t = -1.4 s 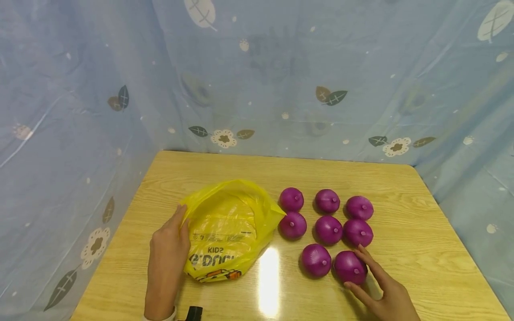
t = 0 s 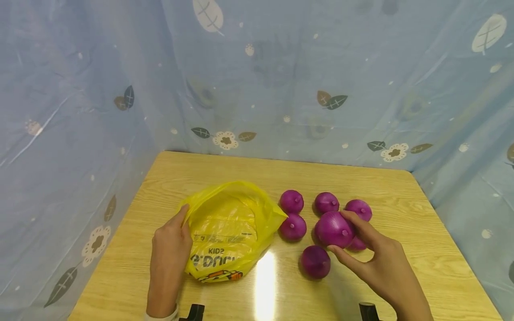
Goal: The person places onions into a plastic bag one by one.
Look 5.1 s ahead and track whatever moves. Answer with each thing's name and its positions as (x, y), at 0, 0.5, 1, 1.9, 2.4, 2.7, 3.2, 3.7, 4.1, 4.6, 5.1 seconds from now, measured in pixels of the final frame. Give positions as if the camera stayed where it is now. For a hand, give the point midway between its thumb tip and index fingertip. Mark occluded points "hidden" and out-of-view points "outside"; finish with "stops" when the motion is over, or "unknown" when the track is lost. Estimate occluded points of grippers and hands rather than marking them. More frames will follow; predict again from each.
purple onion: (335, 230) (321, 218) (301, 203) (264, 197) (247, 200) (239, 203) (230, 208) (224, 208) (219, 207) (215, 208) (213, 208)
right hand: (337, 234) (324, 222) (302, 208) (263, 197) (245, 200) (236, 204) (226, 208) (220, 208) (217, 207) (213, 209) (211, 210)

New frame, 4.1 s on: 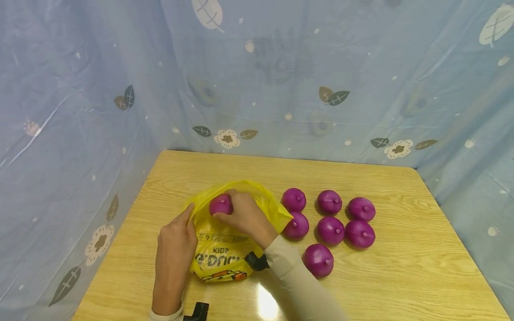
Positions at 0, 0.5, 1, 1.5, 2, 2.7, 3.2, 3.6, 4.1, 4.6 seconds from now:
right hand: (219, 206) (214, 208) (213, 209) (217, 208) (253, 179) (342, 185) (371, 206) (381, 219) (373, 231) (366, 235)

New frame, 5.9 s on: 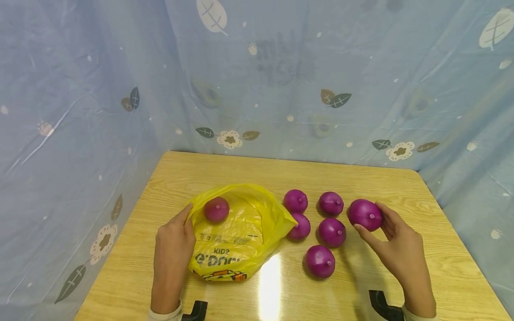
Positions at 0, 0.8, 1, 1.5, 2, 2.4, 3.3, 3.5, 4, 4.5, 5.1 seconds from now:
purple onion: (365, 215) (345, 204) (336, 201) (316, 192) (298, 194) (288, 198) (259, 206) (253, 206) (244, 209) (239, 209) (238, 207)
right hand: (369, 216) (348, 206) (341, 203) (320, 195) (302, 197) (291, 200) (259, 208) (253, 208) (243, 211) (239, 210) (239, 206)

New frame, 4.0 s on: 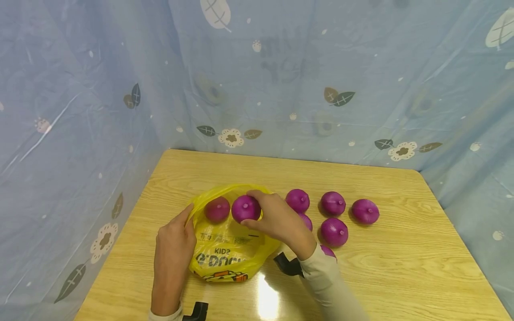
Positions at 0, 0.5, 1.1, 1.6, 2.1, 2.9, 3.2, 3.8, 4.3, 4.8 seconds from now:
right hand: (244, 210) (240, 209) (240, 206) (241, 206) (239, 206) (240, 207) (239, 202) (278, 179) (328, 172) (368, 181)

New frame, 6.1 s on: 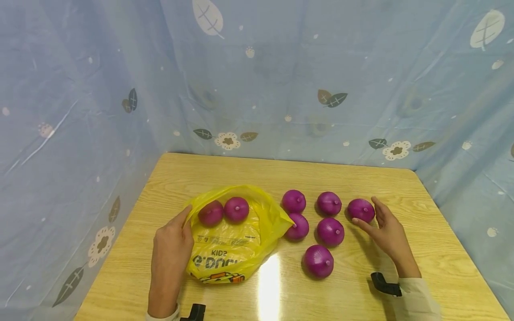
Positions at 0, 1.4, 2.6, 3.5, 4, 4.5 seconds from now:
purple onion: (361, 210) (362, 199) (320, 181) (272, 193) (257, 199) (258, 204)
right hand: (368, 209) (368, 199) (324, 181) (276, 192) (259, 198) (259, 203)

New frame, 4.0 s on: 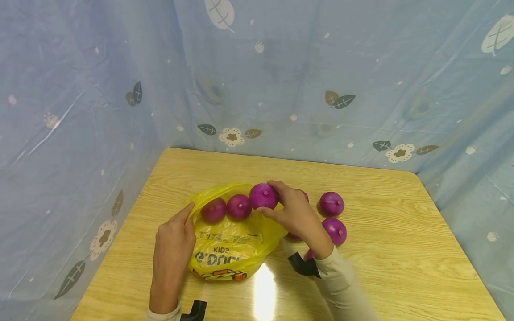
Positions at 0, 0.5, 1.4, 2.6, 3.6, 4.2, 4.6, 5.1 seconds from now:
purple onion: (263, 197) (263, 203) (259, 207) stops
right hand: (264, 196) (263, 201) (260, 207) (301, 184) (336, 212) (337, 247) (338, 257) (335, 260)

